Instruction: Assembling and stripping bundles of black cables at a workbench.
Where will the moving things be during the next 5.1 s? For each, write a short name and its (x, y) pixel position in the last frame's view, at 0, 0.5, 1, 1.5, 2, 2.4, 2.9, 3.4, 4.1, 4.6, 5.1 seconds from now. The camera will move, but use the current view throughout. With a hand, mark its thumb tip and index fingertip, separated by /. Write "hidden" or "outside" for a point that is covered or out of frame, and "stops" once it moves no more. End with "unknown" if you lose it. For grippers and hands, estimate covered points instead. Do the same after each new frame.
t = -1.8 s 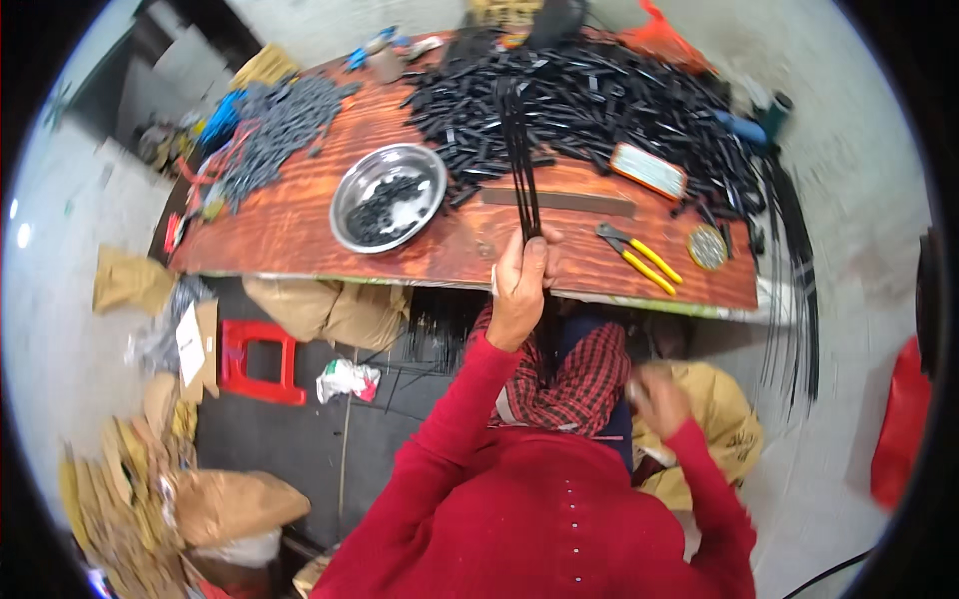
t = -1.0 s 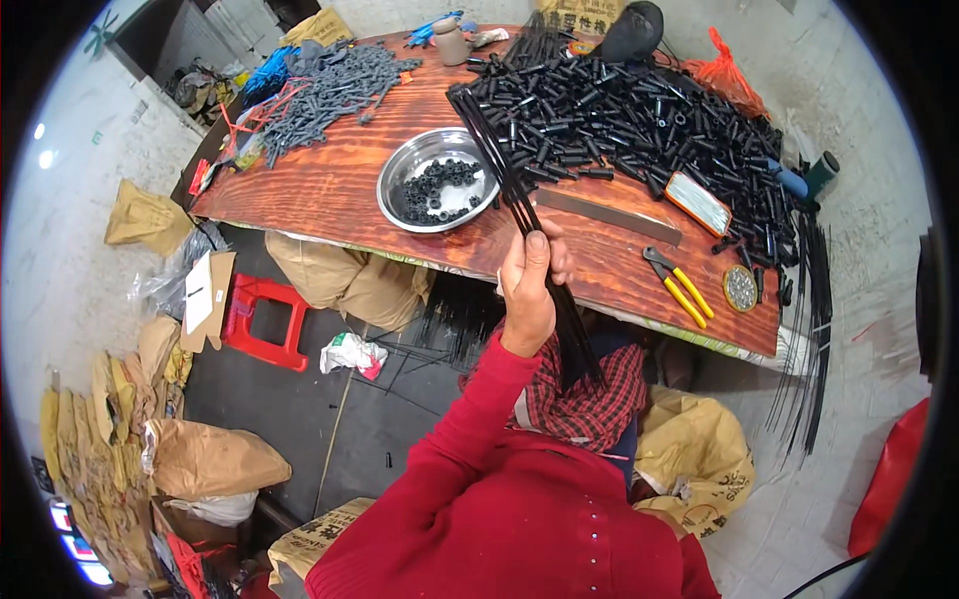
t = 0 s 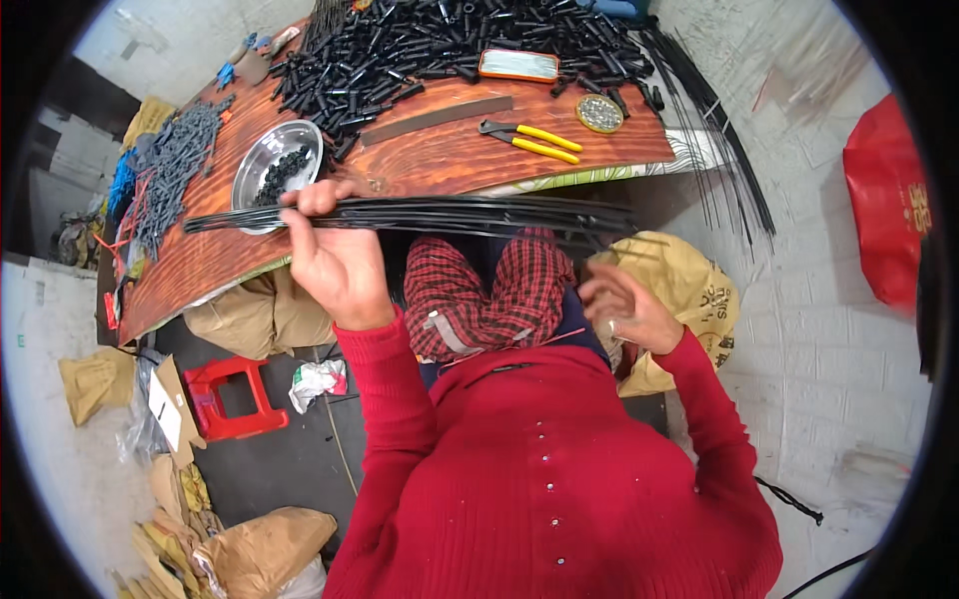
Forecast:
bundle of black rods with end fittings: (405, 214) (587, 237) (511, 228) (377, 345) hidden hidden hidden hidden hidden hidden hidden
left hand: (277, 215)/(289, 204) (441, 237)/(448, 232) (415, 233)/(434, 223) (369, 308)/(378, 308) (396, 266)/(396, 271) (421, 280)/(413, 270) (434, 287)/(418, 269) stops
right hand: (607, 322)/(593, 271) (646, 236)/(629, 200) (569, 232)/(562, 212) (499, 297)/(482, 280) (586, 271)/(577, 267) (696, 162)/(717, 144) (724, 168)/(729, 163) (717, 158)/(722, 155) (704, 153)/(718, 154) (708, 158)/(721, 163) (717, 158)/(727, 164)

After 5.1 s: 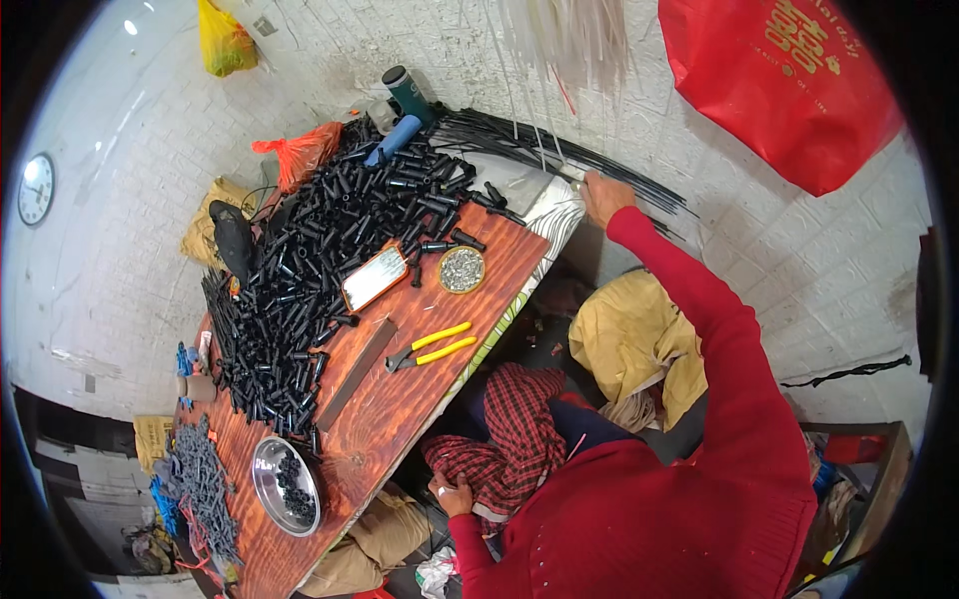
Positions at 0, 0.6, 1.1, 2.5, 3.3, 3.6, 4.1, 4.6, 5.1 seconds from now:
bundle of thin black rods: (557, 174) (552, 169) (523, 136) (262, 333) (396, 477) (454, 441) (463, 437) stops
left hand: (463, 476)/(444, 467) (462, 475)/(445, 466) (462, 474)/(444, 465) (480, 481)/(476, 466) (438, 493)/(433, 465) (452, 440)/(450, 419) (448, 429)/(451, 415) stops
right hand: (581, 189)/(593, 184) (569, 176)/(581, 172) (543, 137)/(541, 146) (327, 385)/(329, 386) (532, 481)/(537, 484) (521, 458)/(526, 466) (503, 440)/(504, 447) (503, 444)/(507, 447) unknown

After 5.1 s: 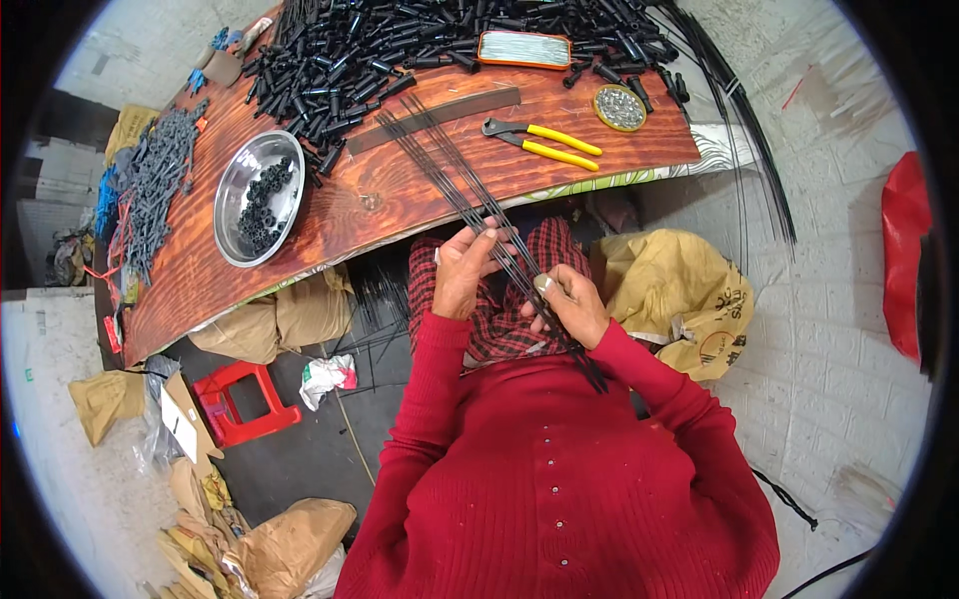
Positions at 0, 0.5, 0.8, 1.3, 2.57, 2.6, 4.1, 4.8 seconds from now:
bundle of thin black rods: (499, 244) (495, 242) (497, 249) (495, 259) stops
single thin black rod: hidden hidden hidden (733, 142) (722, 130) (722, 130) (668, 263) hidden
left hand: (492, 230)/(500, 220) (502, 232)/(506, 224) (495, 238)/(494, 227) (490, 238)/(489, 228) (487, 241)/(487, 232) (488, 241)/(488, 231) (503, 261)/(505, 247) (494, 246)/(495, 238)

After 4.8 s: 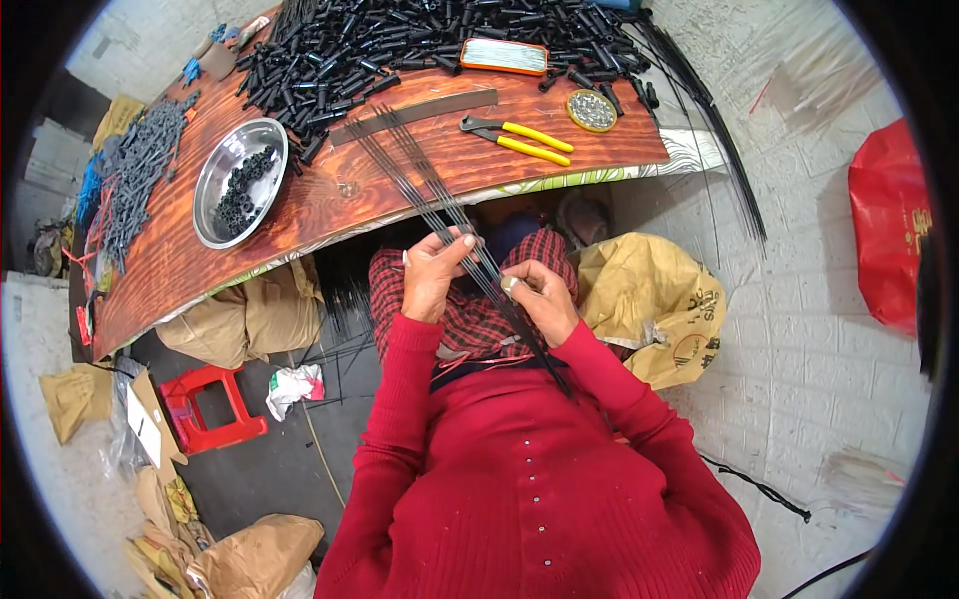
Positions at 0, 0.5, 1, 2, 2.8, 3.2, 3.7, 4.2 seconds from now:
bundle of thin black rods: (468, 255) (467, 246) (458, 235) (464, 263) (454, 241) (455, 252) (460, 248) (447, 242)
single thin black rod: (697, 150) (697, 150) (697, 150) hidden (737, 122) (777, 106) (547, 238) hidden
left hand: (468, 237)/(470, 231) (465, 227)/(467, 221) (460, 217)/(466, 209) (459, 232)/(461, 222) (457, 228)/(458, 222) (459, 234)/(461, 225) (461, 224)/(465, 216) (447, 224)/(454, 218)
right hand: (509, 283)/(505, 277) (494, 259)/(482, 258) (475, 247)/(461, 256) (507, 245)/(503, 250) (711, 169)/(707, 169) (749, 176)/(734, 173) (595, 305)/(578, 308) (490, 291)/(486, 301)

